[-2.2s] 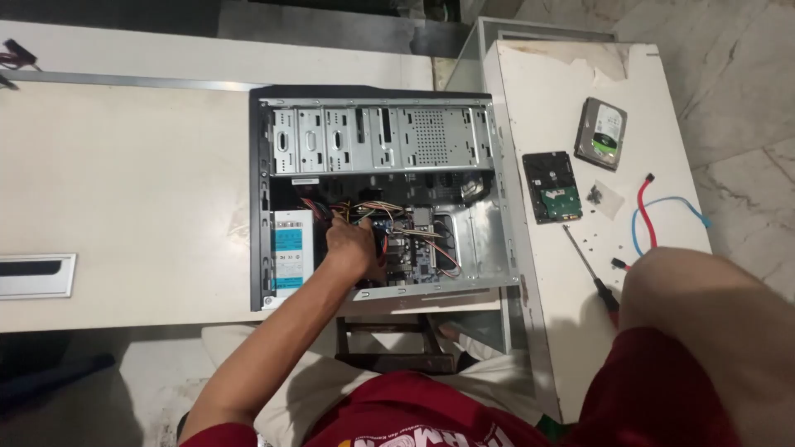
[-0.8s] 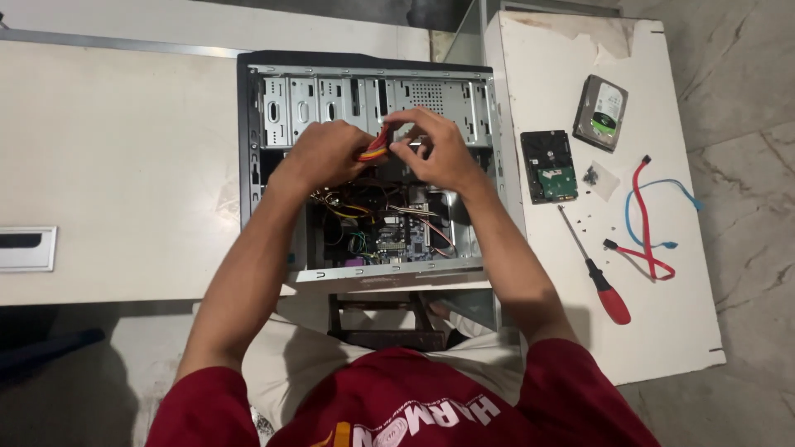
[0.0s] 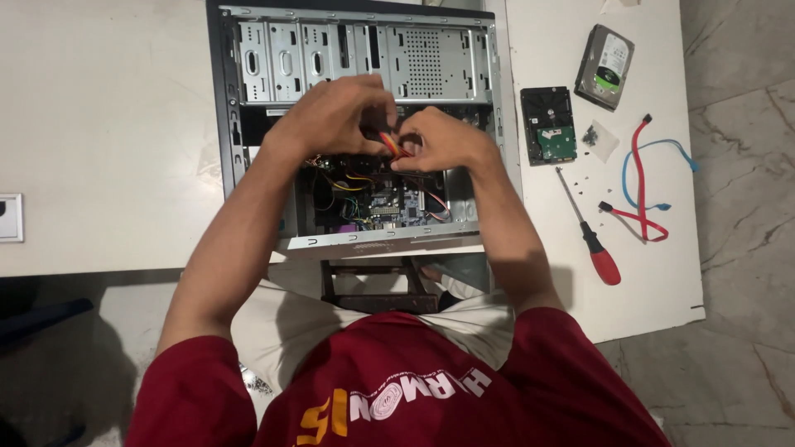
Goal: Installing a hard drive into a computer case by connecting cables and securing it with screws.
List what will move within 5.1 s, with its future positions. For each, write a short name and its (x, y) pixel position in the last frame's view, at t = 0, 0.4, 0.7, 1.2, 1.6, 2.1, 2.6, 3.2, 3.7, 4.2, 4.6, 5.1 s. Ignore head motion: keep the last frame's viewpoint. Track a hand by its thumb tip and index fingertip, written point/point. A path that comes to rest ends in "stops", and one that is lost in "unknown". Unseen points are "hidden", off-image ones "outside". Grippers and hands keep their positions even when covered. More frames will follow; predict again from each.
multicolored motherboard power cable: (391, 144) (397, 152) (396, 163) (389, 159) (379, 185) (376, 190) (378, 180) (374, 189) (373, 192) (373, 197) stops
bunch of black, yellow and red power leads: (325, 165) (325, 165) (325, 165) (261, 115) (271, 119) (271, 118) (273, 123) (273, 126) (277, 128) (283, 132) stops
left hand: (387, 153)/(384, 129) (368, 210)/(375, 186) (359, 178)/(359, 177) (334, 162)/(335, 161) (336, 166)/(336, 161) (334, 164)/(332, 161) (331, 161)/(331, 161) (333, 162)/(332, 162) (334, 164)/(334, 162) (338, 165)/(340, 160) stops
right hand: (398, 170)/(407, 163) (410, 187)/(423, 177) (411, 199)/(422, 187) (405, 190)/(409, 180) (398, 209)/(398, 194) (392, 213)/(397, 195) (393, 201)/(395, 192) (390, 212)/(396, 192) (391, 212)/(393, 194) (392, 216)/(390, 200) stops

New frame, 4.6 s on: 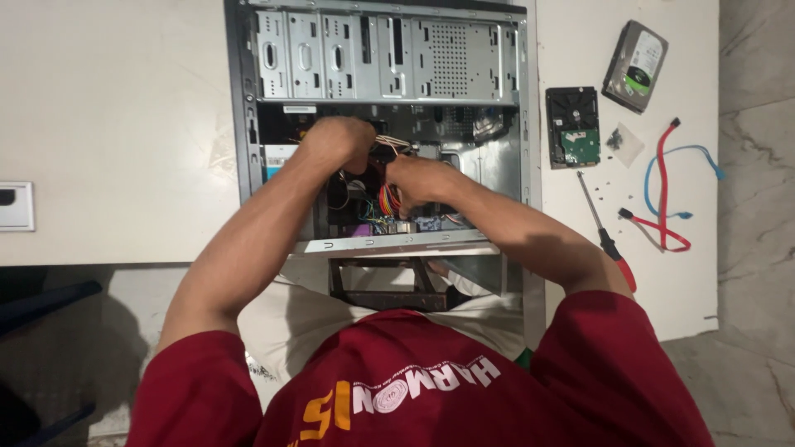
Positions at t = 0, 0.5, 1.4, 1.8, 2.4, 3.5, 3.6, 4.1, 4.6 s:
left hand: (356, 161)/(358, 155) (356, 162)/(362, 155) (356, 161)/(361, 154) (357, 160)/(358, 153) (384, 188)/(391, 177) (379, 196)/(389, 183) stops
right hand: (404, 223)/(399, 197) (407, 217)/(404, 200) (405, 218)/(404, 205) (405, 218)/(408, 208) stops

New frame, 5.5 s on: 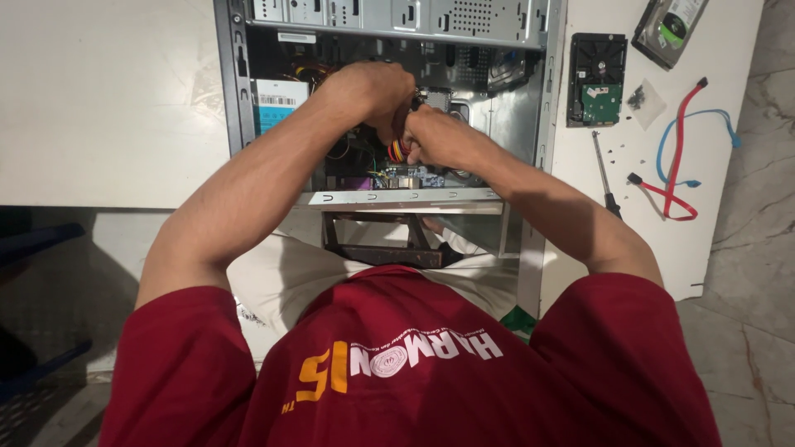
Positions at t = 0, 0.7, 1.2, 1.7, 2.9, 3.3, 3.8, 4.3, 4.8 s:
multicolored motherboard power cable: (396, 150) (395, 151) (399, 145) (404, 134) (395, 155) stops
left hand: (385, 143)/(393, 134) (383, 142)/(393, 136) (390, 137)/(396, 130) (393, 128)/(397, 121) (383, 148)/(388, 136) stops
right hand: (409, 164)/(418, 162) (409, 165)/(419, 163) (413, 157)/(412, 158) (423, 157)/(432, 156) (412, 166)/(421, 169) (416, 163)/(422, 168) (417, 162)/(420, 167) (415, 161)/(400, 152) (401, 170)/(405, 160)

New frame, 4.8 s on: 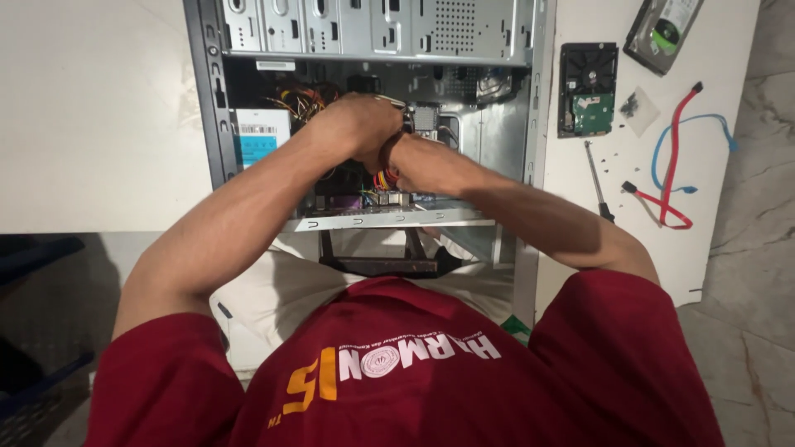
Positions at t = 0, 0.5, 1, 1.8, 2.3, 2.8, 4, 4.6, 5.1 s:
multicolored motherboard power cable: (384, 178) (385, 176) (386, 175) (385, 172) (385, 176) (385, 178) (387, 179) (399, 184) (381, 172)
bunch of black, yellow and red power leads: (304, 98) (304, 98) (304, 98) (304, 98) (304, 98) (304, 98) (304, 98) (304, 98) (330, 129)
left hand: (373, 171)/(381, 142) (377, 175)/(384, 141) (376, 164)/(374, 143) (375, 164)/(372, 139) (374, 170)/(373, 140) (374, 173)/(377, 141) (376, 172)/(392, 131) (378, 182)/(383, 148) (348, 123)/(371, 123)
right hand: (388, 193)/(392, 181) (398, 178)/(402, 173) (402, 181)/(396, 167) stops

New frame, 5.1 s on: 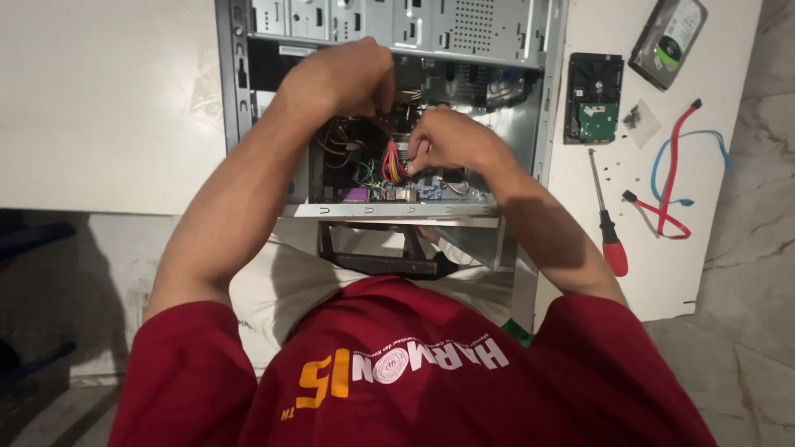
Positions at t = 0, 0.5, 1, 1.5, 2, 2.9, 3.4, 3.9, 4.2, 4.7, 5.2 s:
bunch of black, yellow and red power leads: (345, 114) (325, 90) (364, 104) (362, 102) (361, 100) (353, 138) (348, 138) (339, 119) (347, 103) (351, 105) (370, 109)
thin white and orange case wires: (407, 96) (407, 96) (407, 96) (407, 96) (421, 138) (440, 77) (439, 78) (382, 88) stops
left hand: (364, 110)/(386, 112) (361, 150)/(361, 133) (374, 83)/(371, 94) unknown
right hand: (412, 177)/(413, 167) (401, 157)/(406, 151) (376, 181)/(375, 172) (409, 147)/(410, 147) (440, 159)/(435, 132) (454, 96)/(448, 100) (448, 90)/(452, 104) (395, 120)/(386, 104) (384, 140)/(374, 99) (386, 144)/(384, 131) (390, 144)/(393, 133)

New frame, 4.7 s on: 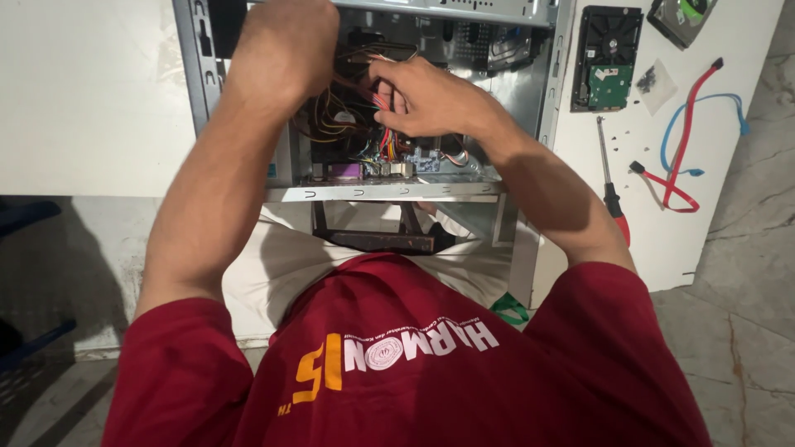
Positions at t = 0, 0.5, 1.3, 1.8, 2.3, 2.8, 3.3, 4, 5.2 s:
bunch of black, yellow and red power leads: (338, 72) (360, 76) (365, 62) (367, 56) (369, 58) (371, 61) (375, 61) (383, 70) (370, 57)
thin white and orange case wires: (378, 57) (378, 57) (399, 71) (415, 65) (403, 69) (404, 79) (406, 81) (415, 81) (410, 51)
left hand: (309, 62)/(312, 60) (358, 65)/(345, 65) (344, 50)/(350, 43) (348, 50)/(351, 34) (344, 58)/(346, 42) (360, 52)/(360, 51) (364, 41)/(370, 42) (356, 58)/(374, 49) (368, 98)/(386, 44)
right hand: (379, 117)/(376, 103) (383, 117)/(386, 105) (401, 70)/(406, 69) (381, 70)/(382, 45) (399, 96)/(391, 83) (400, 82)/(396, 77) (403, 80)/(398, 76) (395, 91)/(406, 82) (408, 51)/(389, 37)

